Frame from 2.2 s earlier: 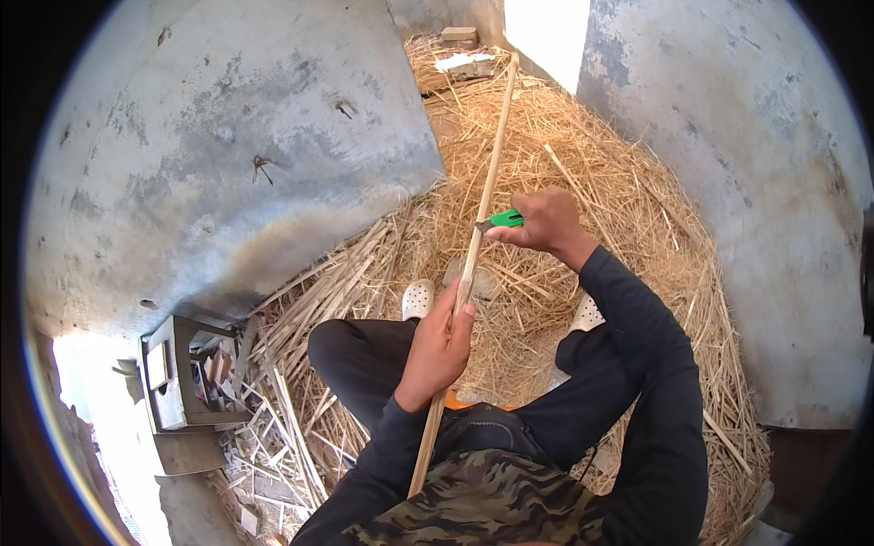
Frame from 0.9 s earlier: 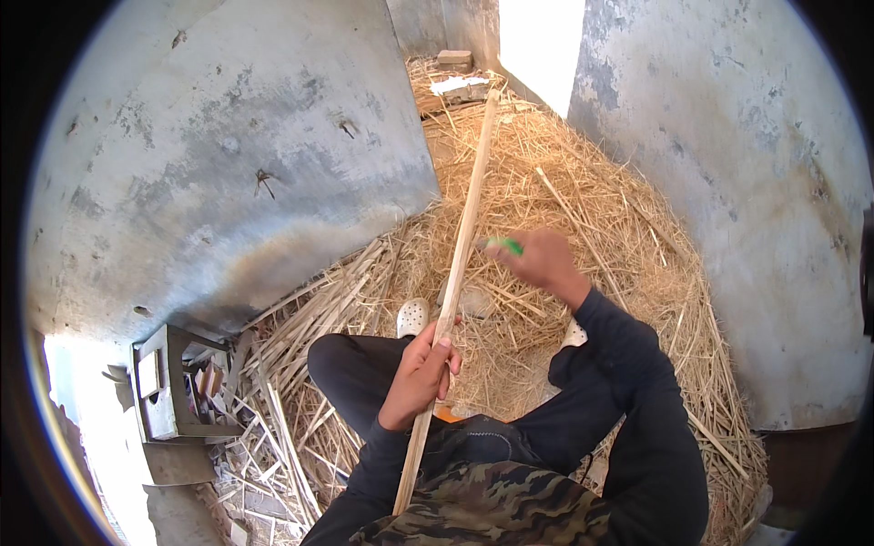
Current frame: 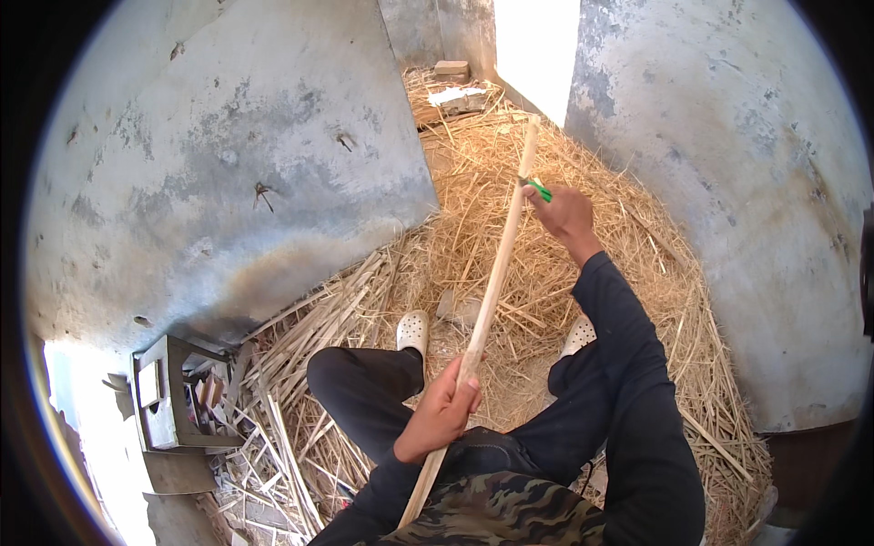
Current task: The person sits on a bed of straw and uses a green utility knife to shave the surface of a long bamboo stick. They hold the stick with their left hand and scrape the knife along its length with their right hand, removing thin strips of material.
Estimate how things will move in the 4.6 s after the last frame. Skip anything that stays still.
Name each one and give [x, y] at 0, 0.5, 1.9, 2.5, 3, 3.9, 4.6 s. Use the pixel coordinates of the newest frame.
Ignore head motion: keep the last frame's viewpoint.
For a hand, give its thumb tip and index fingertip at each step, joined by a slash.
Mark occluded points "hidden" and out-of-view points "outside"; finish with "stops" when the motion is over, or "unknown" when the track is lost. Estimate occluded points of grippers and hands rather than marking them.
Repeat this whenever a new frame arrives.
long bamboo stick: [486, 314] [457, 307] [456, 308] [477, 315] [464, 315] [481, 313] [516, 332]
green utility knife: [538, 190] [485, 273] [485, 281] [521, 227] [497, 276] [525, 232] [589, 175]
left hand: [476, 376]/[486, 357] [459, 357]/[458, 333] [443, 345]/[465, 333] [463, 367]/[482, 353] [456, 362]/[470, 343] [469, 377]/[476, 356] [492, 410]/[502, 393]
right hand: [516, 199]/[545, 219] [468, 296]/[506, 272] [472, 293]/[508, 281] [506, 235]/[538, 239] [479, 301]/[518, 275] [508, 241]/[534, 247] [572, 168]/[590, 195]

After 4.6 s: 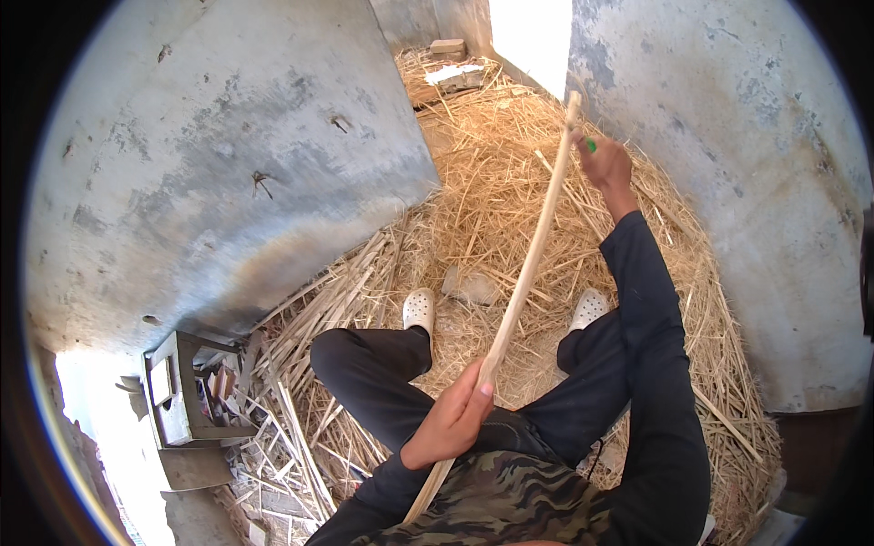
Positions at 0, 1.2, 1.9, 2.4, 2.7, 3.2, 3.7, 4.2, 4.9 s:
long bamboo stick: [518, 303] [461, 275] [471, 276] [466, 297] [499, 302] [533, 328] [468, 281] [511, 315] [481, 333]
green utility knife: [589, 143] [488, 250] [503, 224] [507, 212] [562, 157] [551, 173] [538, 191] [596, 139] [607, 178]
left hand: [495, 385]/[506, 367] [458, 310]/[458, 285] [474, 323]/[466, 292] [465, 352]/[458, 318] [481, 380]/[478, 342] [473, 453]/[476, 415] [454, 357]/[457, 326] [474, 409]/[478, 379] [457, 408]/[461, 380]
right hand: [570, 136]/[591, 164] [471, 274]/[513, 252] [485, 233]/[524, 222] [490, 221]/[519, 221] [542, 159]/[567, 177] [623, 144]/[627, 179] [521, 197]/[553, 204] [575, 133]/[577, 128] [594, 175]/[608, 189]

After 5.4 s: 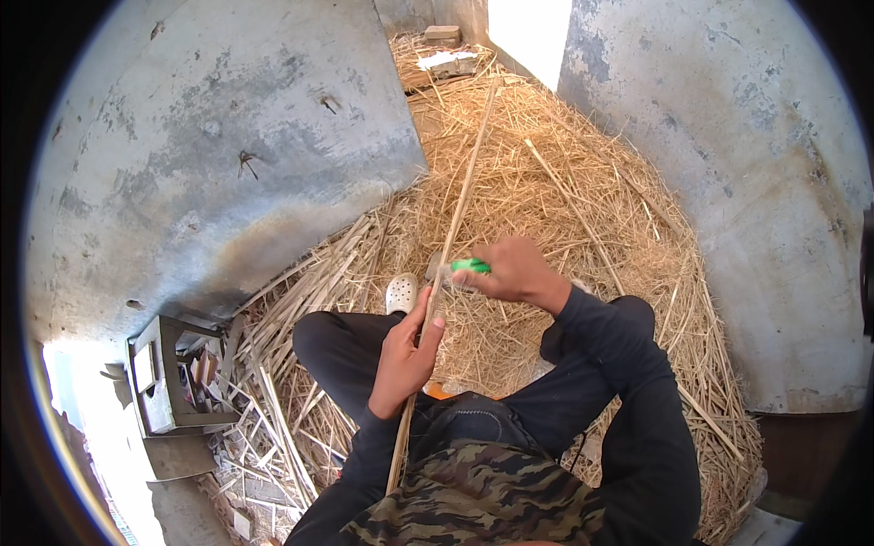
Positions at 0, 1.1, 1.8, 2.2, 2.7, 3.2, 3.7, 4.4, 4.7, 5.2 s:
long bamboo stick: [436, 287] [445, 288] [451, 300] [478, 312] [482, 342] [467, 299] [445, 297] [450, 287] [445, 276] [447, 291]
green utility knife: [468, 266] [472, 266] [515, 189] [562, 152] [571, 150] [581, 149] [471, 272] [491, 214] [476, 240] [485, 227]
left hand: [439, 319]/[431, 293] [444, 328]/[436, 302] [445, 345]/[437, 315] [448, 403]/[442, 364] [442, 435]/[440, 398] [437, 392]/[432, 353] [442, 331]/[446, 308] [443, 338]/[438, 312] [440, 328]/[436, 301] [441, 344]/[437, 318]
right hand: [454, 281]/[487, 274] [455, 283]/[494, 273] [497, 195]/[527, 204] [546, 153]/[570, 163] [619, 154]/[631, 183] [561, 145]/[559, 146] [456, 294]/[492, 271] [467, 241]/[509, 238] [457, 262]/[497, 243] [470, 240]/[504, 233]

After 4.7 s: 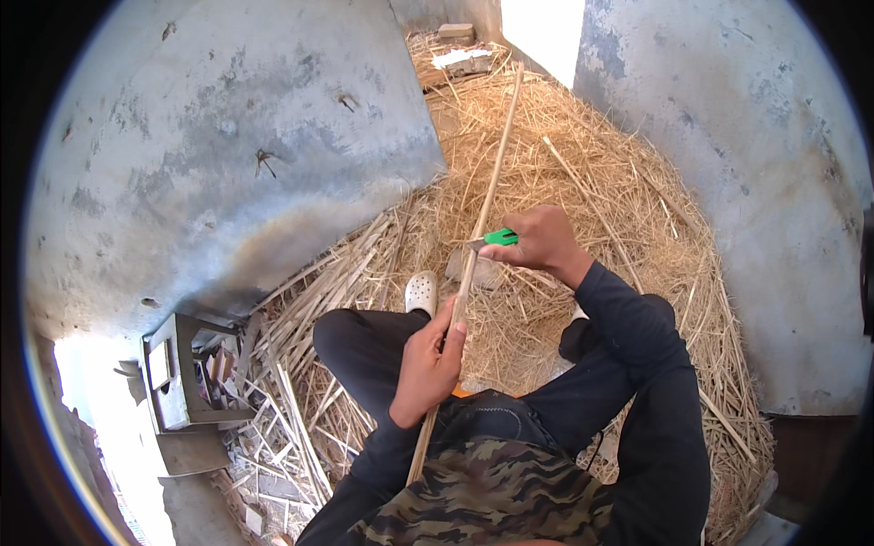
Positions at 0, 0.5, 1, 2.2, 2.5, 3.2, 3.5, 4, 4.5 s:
long bamboo stick: [468, 273] [470, 289] [508, 305] [469, 270] [470, 272] [509, 304] [536, 323] [471, 285] [480, 288]
green utility knife: [498, 238] [507, 224] [583, 152] [498, 233] [500, 247] [593, 149] [576, 168] [538, 211] [520, 222]
left hand: [463, 326]/[459, 299] [464, 342]/[459, 316] [477, 392]/[475, 360] [463, 325]/[454, 296] [467, 333]/[458, 300] [477, 392]/[474, 355] [477, 429]/[478, 394] [463, 332]/[459, 305] [472, 338]/[464, 309]
right hand: [480, 260]/[519, 240] [492, 237]/[525, 230] [568, 149]/[594, 165] [485, 247]/[527, 239] [485, 254]/[524, 243] [578, 147]/[600, 166] [644, 154]/[649, 183] [522, 220]/[558, 229] [509, 220]/[539, 224]

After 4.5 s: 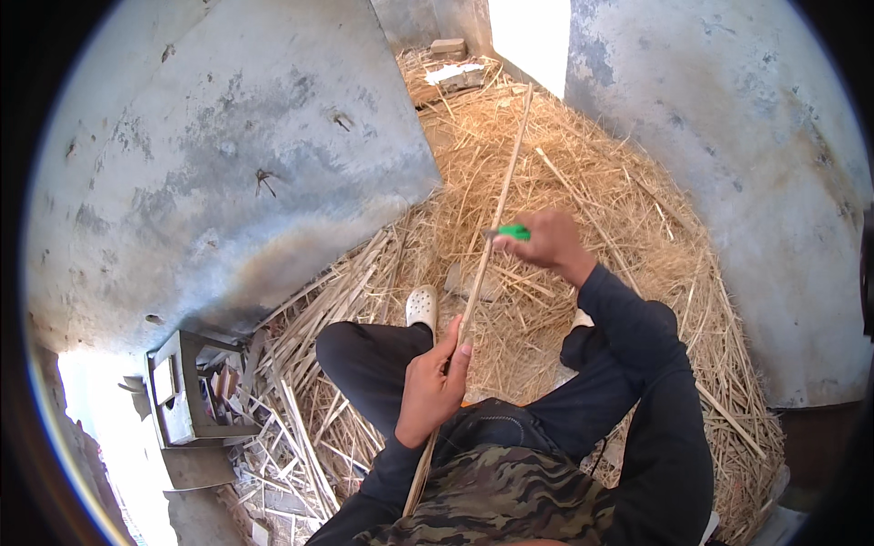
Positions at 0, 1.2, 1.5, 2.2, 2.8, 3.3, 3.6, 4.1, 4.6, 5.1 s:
long bamboo stick: [474, 298] [464, 322] [489, 333] [496, 334] [492, 271] [476, 276] [476, 277] [481, 288] [513, 293] [526, 322]
green utility knife: [512, 232] [510, 241] [566, 183] [577, 183] [545, 206] [500, 258] [508, 233] [525, 200] [578, 152] [610, 164]
left hand: [467, 346]/[460, 318] [460, 375]/[449, 341] [471, 401]/[464, 368] [471, 413]/[466, 383] [485, 319]/[487, 295] [480, 320]/[473, 290] [479, 323]/[470, 293] [482, 339]/[474, 306] [502, 361]/[497, 326] [497, 399]/[499, 366]
right hand: [500, 230]/[532, 233] [497, 240]/[522, 251] [548, 176]/[572, 203] [561, 175]/[583, 197] [526, 208]/[552, 221] [483, 271]/[518, 255] [489, 255]/[528, 233] [504, 220]/[541, 217] [558, 155]/[583, 167] [594, 156]/[616, 174]

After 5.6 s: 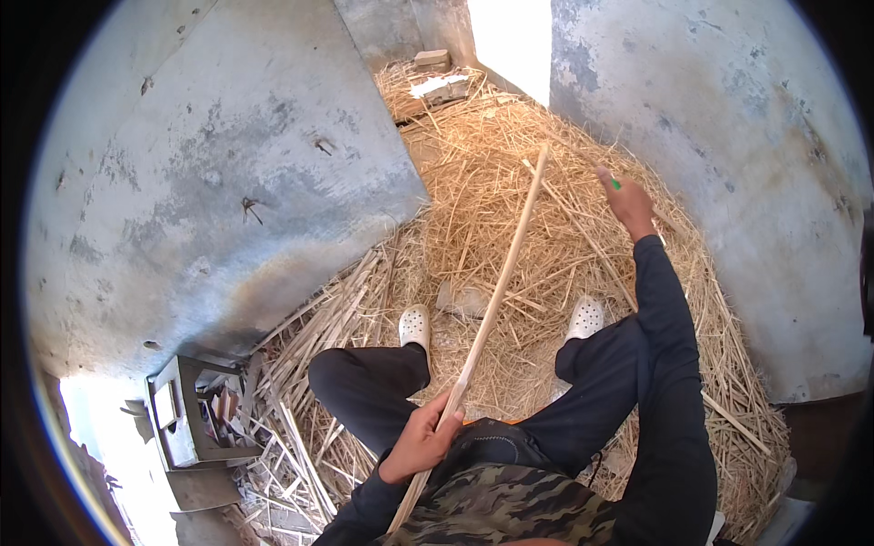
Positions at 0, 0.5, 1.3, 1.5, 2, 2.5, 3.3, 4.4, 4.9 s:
long bamboo stick: [482, 334] [453, 297] [454, 298] [459, 299] [490, 316] [528, 360] [451, 310] [447, 308] [469, 311]
green utility knife: [615, 183] [502, 262] [490, 264] [491, 260] [552, 166] [530, 202] [488, 267] [482, 258] [511, 224]
left hand: [461, 416]/[466, 395] [438, 342]/[465, 337] [454, 337]/[465, 352] [461, 341]/[464, 356] [477, 390]/[474, 406] [468, 462]/[465, 472] [450, 345]/[460, 355] [456, 355]/[459, 366] [461, 372]/[469, 382]
right hand: [598, 176]/[613, 200] [487, 281]/[519, 264] [474, 284]/[516, 264] [475, 286]/[516, 259] [536, 165]/[553, 174] [604, 161]/[615, 184] [468, 291]/[506, 277] [472, 265]/[509, 254] [493, 234]/[530, 240]

